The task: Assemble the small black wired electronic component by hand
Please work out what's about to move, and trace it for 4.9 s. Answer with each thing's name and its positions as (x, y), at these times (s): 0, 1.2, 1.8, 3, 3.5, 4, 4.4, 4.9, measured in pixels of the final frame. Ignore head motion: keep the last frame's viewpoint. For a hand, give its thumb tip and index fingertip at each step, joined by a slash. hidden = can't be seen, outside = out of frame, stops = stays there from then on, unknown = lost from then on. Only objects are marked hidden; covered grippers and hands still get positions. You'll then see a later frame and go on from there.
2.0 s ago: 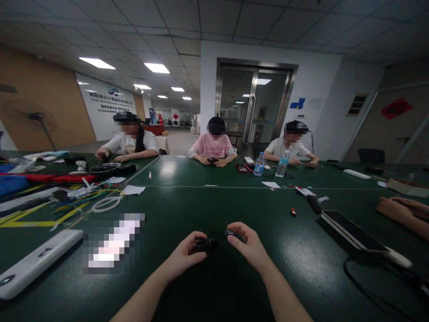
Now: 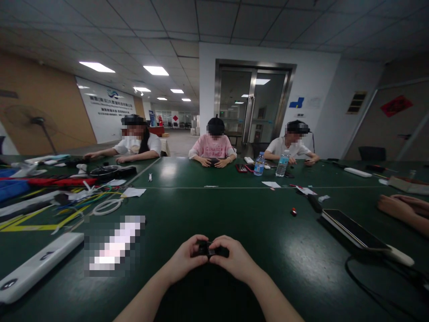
small dark insert piece: (212, 250) (212, 246) (211, 245) (212, 245) (219, 240) (230, 233) stops
right hand: (211, 260)/(209, 251) (215, 256)/(211, 236) (215, 255)/(212, 237) (212, 253)/(209, 245) (220, 243)/(217, 234) (227, 236)/(226, 229) (228, 235)/(228, 230) (226, 238)/(225, 231)

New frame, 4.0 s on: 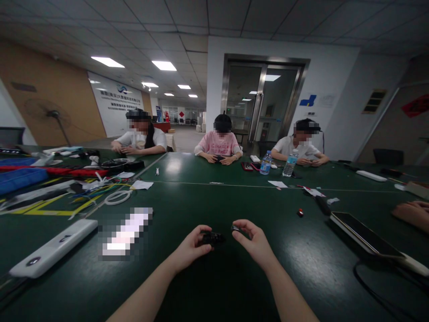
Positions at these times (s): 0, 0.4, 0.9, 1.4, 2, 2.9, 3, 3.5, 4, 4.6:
small dark insert piece: (236, 229) (238, 228) (235, 230) (221, 238) (218, 242) (216, 245) stops
right hand: (233, 232)/(232, 225) (234, 231)/(234, 226) (232, 234)/(231, 227) (220, 245)/(219, 237) (217, 248)/(214, 240) (221, 252)/(216, 237) (221, 252)/(217, 235) (221, 252)/(216, 238) (217, 251)/(214, 242) (215, 251)/(214, 243)

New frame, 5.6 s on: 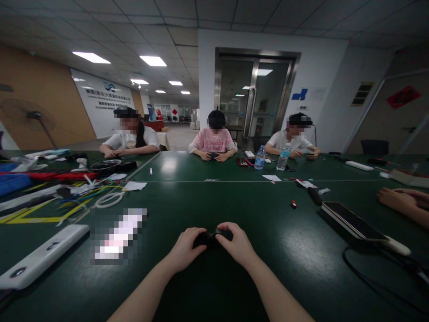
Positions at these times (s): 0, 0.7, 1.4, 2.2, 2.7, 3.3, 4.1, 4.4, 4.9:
small dark insert piece: (219, 233) (234, 221) (236, 221) (217, 236) (212, 240) stops
right hand: (219, 236)/(218, 229) (230, 225)/(230, 218) (233, 224)/(232, 216) (216, 241)/(214, 234) (211, 247)/(208, 239) (212, 245)/(208, 238) (212, 246)/(207, 237) (214, 247)/(208, 238) (215, 248)/(209, 234)

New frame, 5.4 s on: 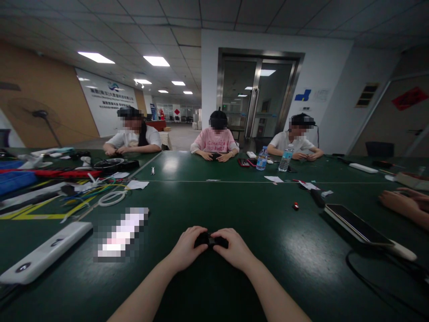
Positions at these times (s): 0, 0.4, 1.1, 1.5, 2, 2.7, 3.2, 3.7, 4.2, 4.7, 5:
small dark insert piece: (212, 241) (212, 241) (213, 240) (218, 234) (230, 226) (240, 222) (235, 225) (219, 234) (212, 241) stops
right hand: (216, 248)/(211, 237) (215, 248)/(211, 238) (213, 246)/(212, 238) (217, 240)/(216, 232) (229, 230)/(228, 224) (237, 225)/(236, 221) (231, 228)/(231, 224) (219, 240)/(217, 232) (212, 249)/(209, 240) stops

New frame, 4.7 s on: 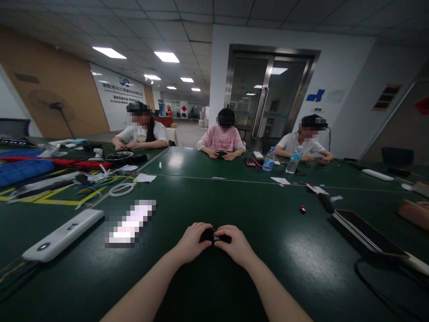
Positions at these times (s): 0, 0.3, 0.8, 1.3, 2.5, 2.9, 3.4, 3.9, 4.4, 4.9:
right hand: (216, 244)/(214, 235) (217, 243)/(214, 234) (216, 244)/(214, 236) (218, 236)/(214, 233) (223, 240)/(218, 231) (223, 240)/(218, 230) (223, 241)/(219, 228) (222, 243)/(219, 229) (221, 244)/(218, 230) (219, 242)/(216, 233)

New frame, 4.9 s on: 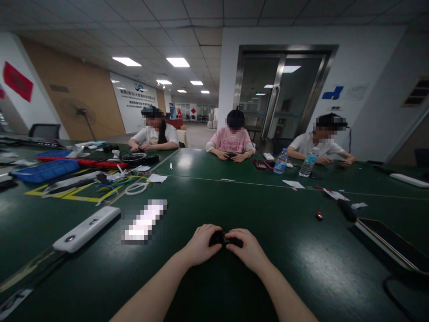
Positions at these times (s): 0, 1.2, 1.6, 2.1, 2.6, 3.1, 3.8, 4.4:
small dark insert piece: (227, 240) (227, 240) (227, 240) (228, 237) (239, 229) (253, 223) (244, 229) (227, 240)
right hand: (228, 246)/(225, 236) (227, 247)/(225, 237) (227, 247)/(224, 239) (228, 243)/(226, 235) (238, 234)/(236, 224) (250, 226)/(249, 218) (242, 232)/(241, 225) (226, 245)/(224, 237)

